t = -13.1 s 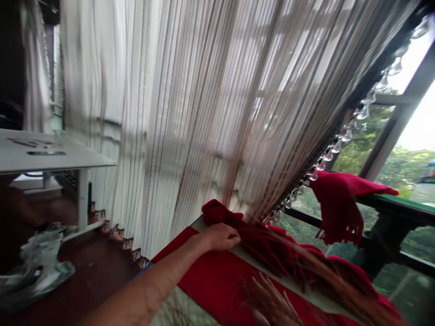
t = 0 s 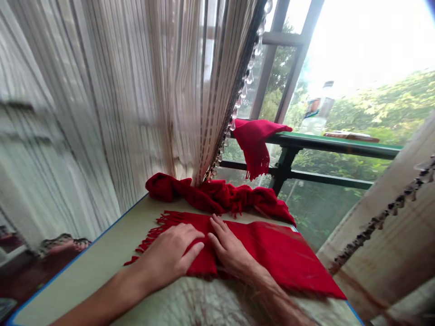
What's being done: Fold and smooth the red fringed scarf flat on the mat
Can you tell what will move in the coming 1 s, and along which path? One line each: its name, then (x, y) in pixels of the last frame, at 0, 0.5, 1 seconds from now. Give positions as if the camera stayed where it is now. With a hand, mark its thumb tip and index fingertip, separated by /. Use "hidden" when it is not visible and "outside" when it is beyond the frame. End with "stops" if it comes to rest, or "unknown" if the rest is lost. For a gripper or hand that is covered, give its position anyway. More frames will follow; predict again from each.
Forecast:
left hand: (202, 248)/(205, 233) (197, 268)/(201, 226) (153, 169)/(157, 171)
right hand: (208, 234)/(210, 218) (202, 252)/(206, 222) (201, 252)/(203, 223)

